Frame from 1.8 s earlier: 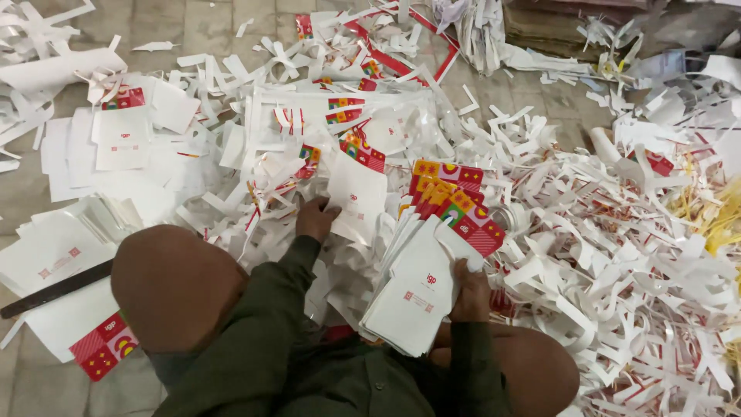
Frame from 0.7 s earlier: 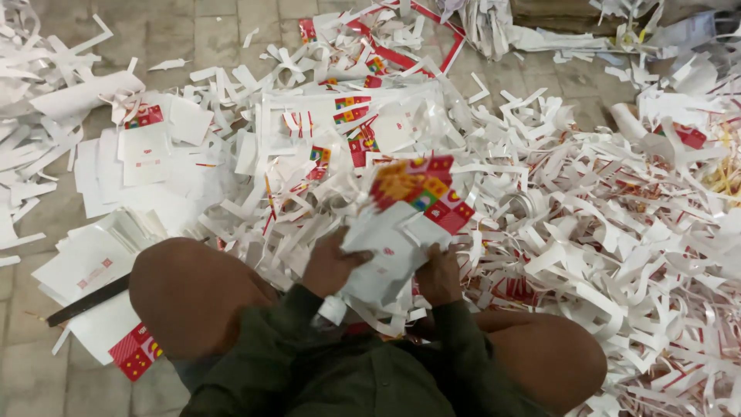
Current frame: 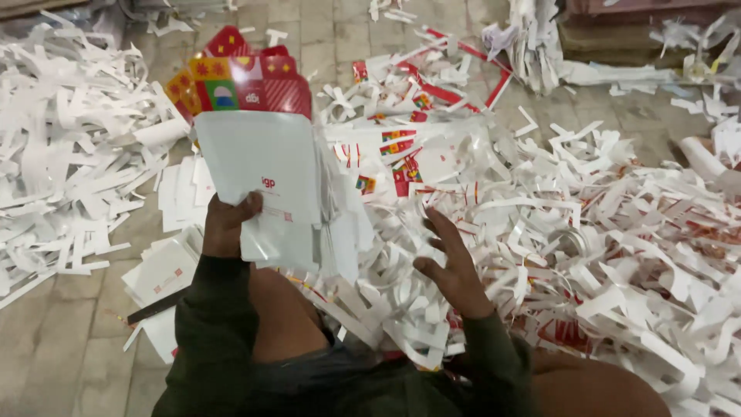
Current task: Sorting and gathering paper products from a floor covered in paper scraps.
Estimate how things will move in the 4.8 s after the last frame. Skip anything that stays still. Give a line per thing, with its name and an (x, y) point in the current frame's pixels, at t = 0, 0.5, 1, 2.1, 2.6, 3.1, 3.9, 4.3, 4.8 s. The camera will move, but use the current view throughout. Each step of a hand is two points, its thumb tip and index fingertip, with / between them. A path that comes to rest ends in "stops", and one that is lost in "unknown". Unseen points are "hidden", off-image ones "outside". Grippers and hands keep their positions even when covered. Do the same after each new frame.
stack of white printed envelopes with colorful flaps: (264, 162) (332, 176) (327, 174) (410, 253) (413, 275) (417, 263) (407, 271) (397, 265) (421, 260)
left hand: (255, 195)/(255, 186) (311, 211)/(304, 193) (306, 216)/(303, 197) (393, 259)/(388, 238) (389, 260)/(393, 255) (404, 265)/(403, 256) (386, 267)/(387, 248) (377, 272)/(380, 256) (392, 262)/(376, 224)
right hand: (414, 261)/(431, 216) (399, 217)/(408, 221) (412, 244)/(428, 217) (422, 270)/(427, 259) (467, 280)/(469, 247) (441, 273)/(444, 247) (429, 284)/(433, 260) (403, 277)/(414, 251) (446, 272)/(458, 259)

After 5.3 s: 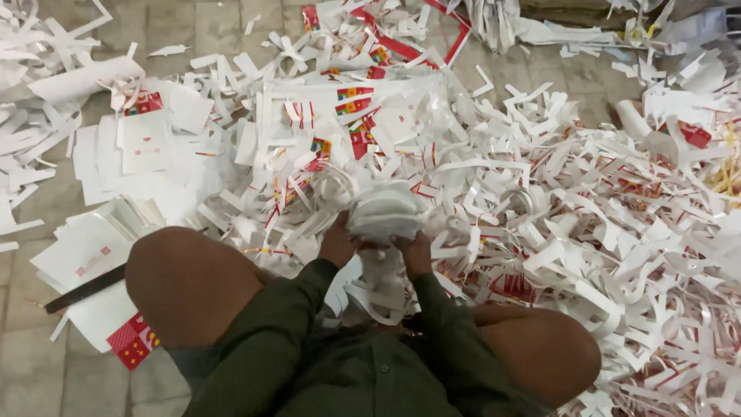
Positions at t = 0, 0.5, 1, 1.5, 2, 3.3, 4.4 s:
stack of white printed envelopes with colorful flaps: (386, 217) (382, 258) (387, 244) (389, 242) (392, 247) (407, 265) (377, 237)
left hand: (366, 240)/(351, 211) (367, 258)/(355, 226) (376, 253)/(368, 223) (375, 249)/(371, 232) (370, 224)/(362, 188) (339, 192)/(331, 191) (366, 236)/(368, 229)
right hand: (394, 240)/(398, 232) (391, 263)/(403, 240) (397, 246)/(407, 231) (401, 242)/(411, 227) (395, 249)/(407, 235) (422, 257)/(422, 246) (389, 246)/(410, 210)

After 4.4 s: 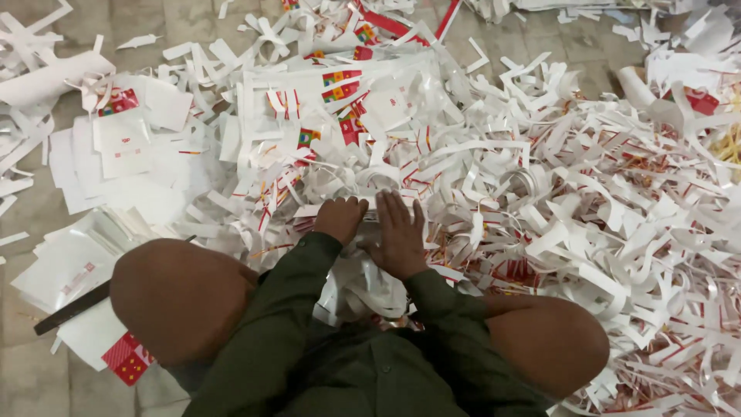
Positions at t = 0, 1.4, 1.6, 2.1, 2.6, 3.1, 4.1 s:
stack of white printed envelopes with colorful flaps: (366, 222) (356, 223) (357, 228) (360, 215) (364, 223) (351, 219) (346, 199)
left hand: (355, 220)/(357, 212) (338, 224)/(324, 196) (336, 227)/(322, 197) (343, 221)/(337, 209) (340, 224)/(335, 212) (339, 219)/(332, 203) (321, 195)/(316, 183)
right hand: (379, 233)/(400, 194) (392, 235)/(386, 222) (392, 240)/(387, 224) (395, 226)/(395, 209) (389, 233)/(394, 208) (368, 219)/(371, 206) (364, 236)/(379, 206)

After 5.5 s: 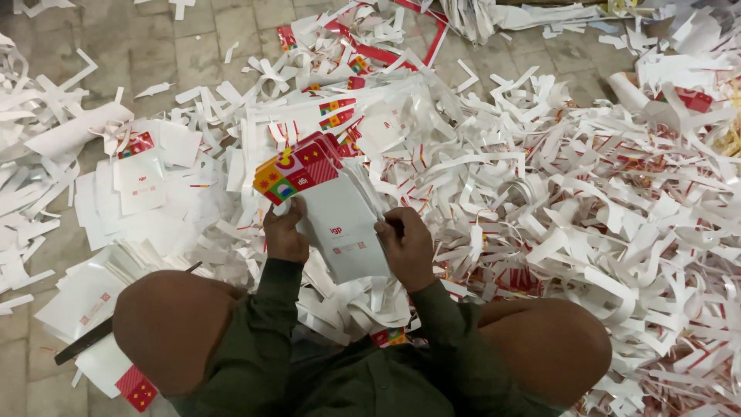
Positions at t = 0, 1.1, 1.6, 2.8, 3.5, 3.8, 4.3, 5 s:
stack of white printed envelopes with colorful flaps: (332, 206) (340, 225) (342, 222) (353, 226) (375, 244) (385, 256) (370, 269) (356, 237)
white printed envelope with colorful flap: hidden hidden hidden hidden hidden hidden (389, 267) (412, 269)
left hand: (297, 200)/(294, 191) (306, 206)/(308, 204) (304, 205)/(309, 197) (317, 215)/(325, 206) (336, 216)/(352, 214) (340, 219)/(362, 218) (344, 229)/(357, 220) (316, 211)/(330, 201)
right hand: (383, 224)/(391, 214) (387, 227)/(398, 226) (387, 241)/(381, 225) (385, 254)/(380, 240) (396, 259)/(390, 237) (409, 260)/(404, 244) (419, 303)/(415, 294) (434, 270)/(425, 259)

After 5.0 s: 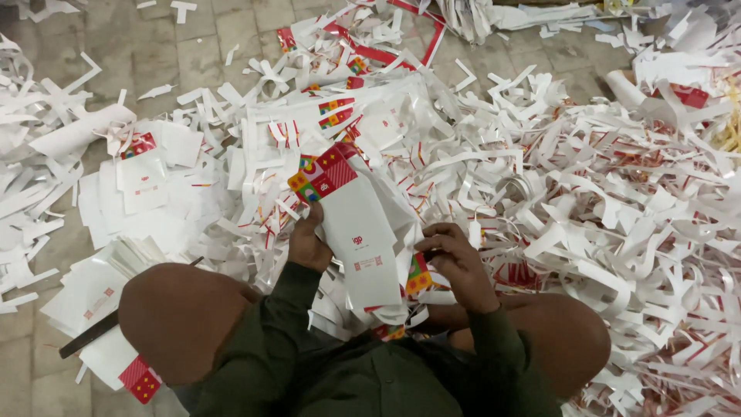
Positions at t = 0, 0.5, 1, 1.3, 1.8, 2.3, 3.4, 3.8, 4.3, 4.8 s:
stack of white printed envelopes with colorful flaps: (353, 229) (362, 227) (361, 234) (368, 230) (374, 241) (394, 243) (368, 240) (366, 252) (355, 260) (371, 257)
white printed envelope with colorful flap: (408, 261) (407, 249) (407, 237) (464, 239) (406, 226) hidden hidden hidden hidden hidden
left hand: (313, 203)/(327, 194) (326, 206)/(330, 196) (325, 211)/(336, 204) (338, 211)/(344, 210) (360, 245)/(359, 221) (368, 234)/(375, 222) (339, 232)/(333, 212) (332, 230)/(335, 219) (339, 237)/(342, 226) (347, 235)/(352, 229)
right hand: (430, 262)/(420, 250) (409, 245)/(424, 217) (443, 245)/(434, 214) (518, 238)/(507, 205) (341, 236)/(330, 220) (371, 230)/(364, 206) (399, 231)/(405, 214) (400, 234)/(404, 234) (410, 231)/(402, 243) (402, 264)/(403, 253)

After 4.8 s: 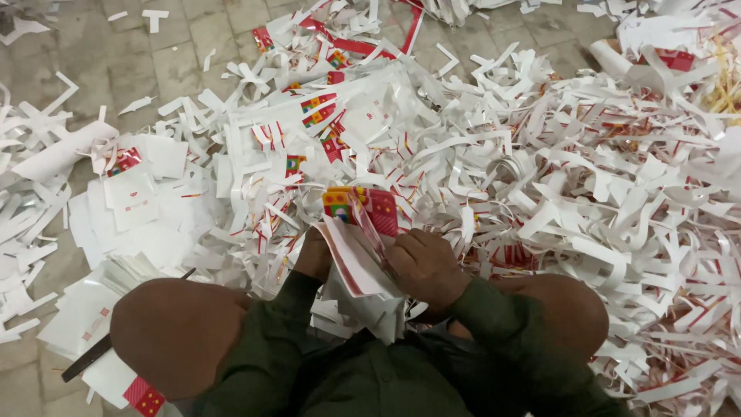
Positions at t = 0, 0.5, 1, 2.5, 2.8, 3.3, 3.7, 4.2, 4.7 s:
stack of white printed envelopes with colorful flaps: (364, 257) (365, 248) (348, 240) (346, 231) (353, 236) (355, 249) (356, 252) (361, 253) (366, 255)
left hand: (339, 236)/(343, 230) (336, 229)/(338, 213) (324, 230)/(326, 210) (319, 212)/(313, 200) (322, 215)/(319, 211) (328, 230)/(333, 221) (334, 236)/(342, 229) (333, 226)/(340, 219) (339, 227)/(346, 223)
right hand: (393, 262)/(394, 252) (423, 242)/(422, 243) (413, 241)/(416, 229) (371, 264)/(377, 233) (379, 252)/(384, 239) (389, 259)/(385, 259) (387, 260)/(375, 248) (395, 253)/(383, 248) (392, 257)/(391, 232)

